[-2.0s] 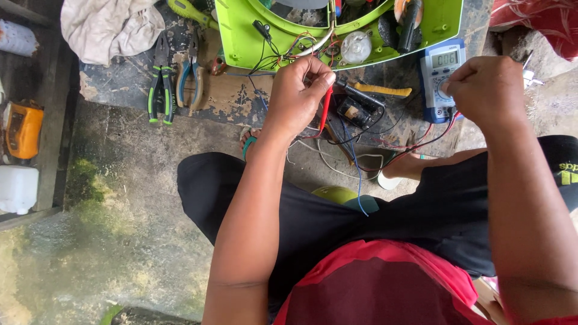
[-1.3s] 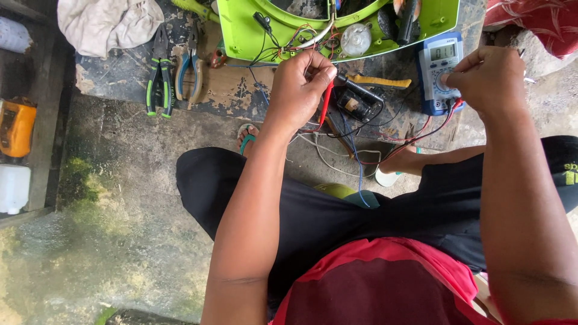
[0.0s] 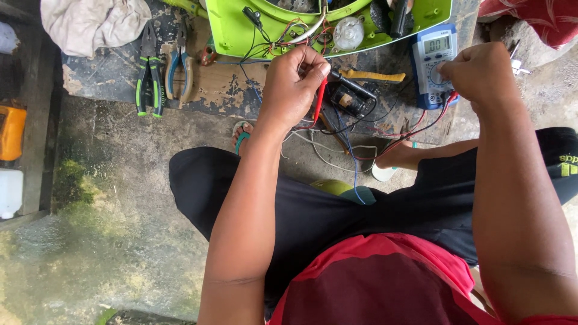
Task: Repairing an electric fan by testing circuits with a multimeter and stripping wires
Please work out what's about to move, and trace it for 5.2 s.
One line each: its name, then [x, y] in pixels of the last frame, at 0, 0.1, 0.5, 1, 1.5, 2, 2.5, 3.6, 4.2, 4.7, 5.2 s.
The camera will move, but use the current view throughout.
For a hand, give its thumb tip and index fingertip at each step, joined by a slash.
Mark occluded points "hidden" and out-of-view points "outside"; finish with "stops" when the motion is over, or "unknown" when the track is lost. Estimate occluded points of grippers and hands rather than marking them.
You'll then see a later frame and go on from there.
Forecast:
black multimeter probe: [353, 86] [353, 86] [353, 86] [353, 86] [353, 86] [340, 81] [340, 74] [339, 81] stops
thin grey-brown wire: [303, 52] [304, 52] [305, 53] [307, 52] [314, 57] [288, 50] [294, 57] [302, 66] stops
left hand: [325, 70]/[326, 71] [326, 71]/[326, 72] [327, 71]/[327, 73] [327, 71]/[327, 73] [331, 80]/[331, 82] [316, 63]/[316, 65] [318, 73]/[317, 74] [323, 84]/[324, 84] [325, 85]/[324, 86] stops
right hand: [444, 70]/[450, 72] [444, 70]/[450, 73] [443, 69]/[451, 75] [441, 68]/[449, 79] [351, 92]/[359, 64] [342, 94]/[339, 84] [344, 87]/[340, 76] [341, 90]/[338, 81] stops

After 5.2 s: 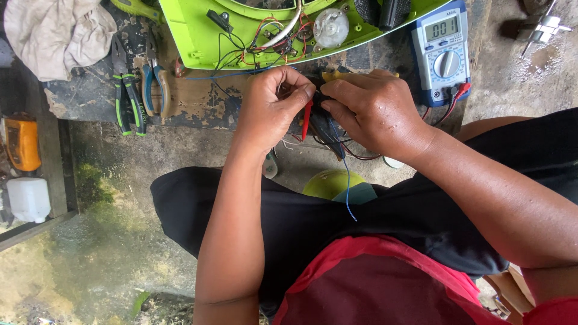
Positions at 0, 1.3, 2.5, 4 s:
red multimeter probe: [308, 111] [309, 106] [312, 134] [313, 138]
black multimeter probe: [320, 95] [328, 84] stops
thin grey-brown wire: [285, 71] [278, 70] [302, 75] [302, 77]
left hand: [312, 90]/[311, 92] [307, 81]/[306, 83] [323, 111]/[322, 112] [332, 113]/[324, 113]
right hand: [326, 100]/[322, 91] [336, 91]/[332, 79] [328, 100]/[320, 82] [334, 94]/[319, 82]

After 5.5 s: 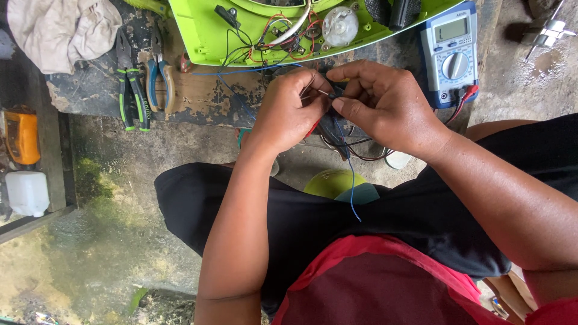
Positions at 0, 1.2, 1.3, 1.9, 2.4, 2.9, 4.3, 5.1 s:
red multimeter probe: [313, 128] hidden hidden hidden hidden [315, 127] [349, 83] [340, 79]
black multimeter probe: [334, 97] [340, 88] [340, 88] [340, 89] [341, 89] [342, 85] [334, 83] [330, 127]
thin grey-brown wire: [312, 83] [310, 76] [311, 76] [311, 76] [311, 76] hidden [296, 67] [309, 81]
left hand: [326, 104]/[328, 99] [338, 110]/[328, 110] [338, 111]/[327, 111] [337, 112]/[327, 112] [338, 112]/[327, 112] [324, 101]/[329, 95] [323, 76]/[327, 74] [324, 103]/[326, 105]
right hand: [340, 107]/[331, 77] [340, 100]/[332, 86] [340, 101]/[331, 86] [340, 101]/[331, 87] [342, 101]/[332, 88] [342, 103]/[339, 76] [336, 95]/[341, 90] [346, 96]/[331, 62]

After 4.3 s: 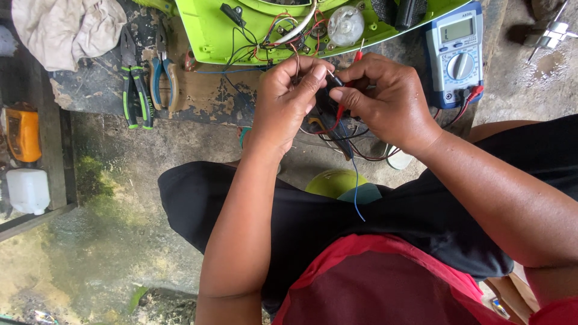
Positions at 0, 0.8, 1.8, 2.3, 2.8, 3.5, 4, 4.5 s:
red multimeter probe: [350, 81] [342, 77] [339, 84] [339, 85] [338, 86] [338, 87] [341, 86] [346, 76]
black multimeter probe: [335, 81] [331, 125] [330, 130] [329, 132] [328, 134] [328, 135] [318, 109] [326, 82]
thin grey-brown wire: [297, 65] [310, 79] [312, 74] [313, 74] [312, 75] [312, 74] [286, 70] [284, 96]
left hand: [324, 74]/[329, 71] [325, 101]/[327, 103] [333, 109]/[327, 112] [333, 111]/[328, 113] [332, 112]/[327, 115] [330, 115]/[330, 115] [314, 86]/[315, 85] [293, 69]/[295, 64]
right hand: [338, 93]/[342, 88] [348, 93]/[333, 59] [343, 93]/[332, 80] [342, 94]/[331, 82] [342, 95]/[331, 82] [342, 95]/[332, 82] [334, 103]/[329, 73] [335, 87]/[332, 74]

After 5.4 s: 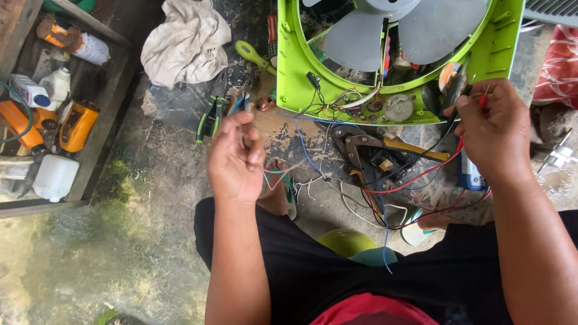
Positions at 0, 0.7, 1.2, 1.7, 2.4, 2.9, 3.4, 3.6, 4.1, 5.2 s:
red multimeter probe: [481, 103] [467, 121] [447, 136] [440, 142] [437, 135] [438, 130] [433, 136] [444, 142] [420, 145] hidden
black multimeter probe: [457, 108] [445, 131] [428, 141] [422, 145] [420, 138] [424, 122] [416, 129] [424, 131] [395, 139] [484, 220]
long blue wire: [387, 235] [387, 235] [387, 235] [355, 120] [326, 91] [353, 137] [375, 175] [371, 169] [367, 171] [353, 194]
thin grey-brown wire: [247, 113] [308, 29] [296, 66] stops
left hand: [232, 129]/[245, 116] [331, 34]/[316, 9] [330, 127]/[336, 112] [328, 123]/[329, 120] [252, 73]/[267, 69] unknown
right hand: [463, 103]/[469, 94] [448, 124]/[453, 114] [428, 140]/[434, 127] [422, 147]/[424, 132] [420, 141]/[425, 126] [421, 134]/[429, 123] [415, 141]/[421, 127] [421, 141]/[423, 127] [399, 148]/[398, 138] [364, 222]/[355, 213]

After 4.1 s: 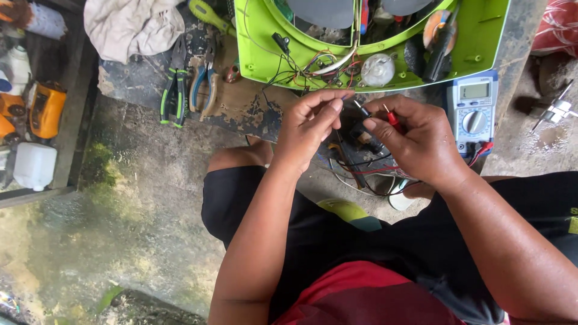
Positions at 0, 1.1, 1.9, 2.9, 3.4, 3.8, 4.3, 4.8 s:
red multimeter probe: [393, 119] hidden [357, 202] [368, 174] [388, 167] [396, 148] [376, 165] [393, 150]
black multimeter probe: [366, 114] [430, 252] [374, 268] [345, 227] [329, 203] [263, 201] [327, 211] [336, 200]
long blue wire: [340, 149] [324, 195] hidden [347, 184] [359, 189] [330, 177] [342, 181] [349, 168]
left hand: [342, 103]/[348, 91] [388, 236]/[383, 224] [327, 248]/[326, 235] [339, 218]/[342, 211] [343, 203]/[348, 199] [258, 196]/[259, 189] [340, 205]/[342, 205] [334, 187]/[336, 183]
right hand: [370, 123]/[369, 112] [338, 206]/[329, 196] [335, 229]/[325, 224] [352, 184]/[346, 176] [365, 184]/[359, 178] [377, 162]/[371, 157] [363, 178]/[354, 174] [388, 152]/[380, 146]

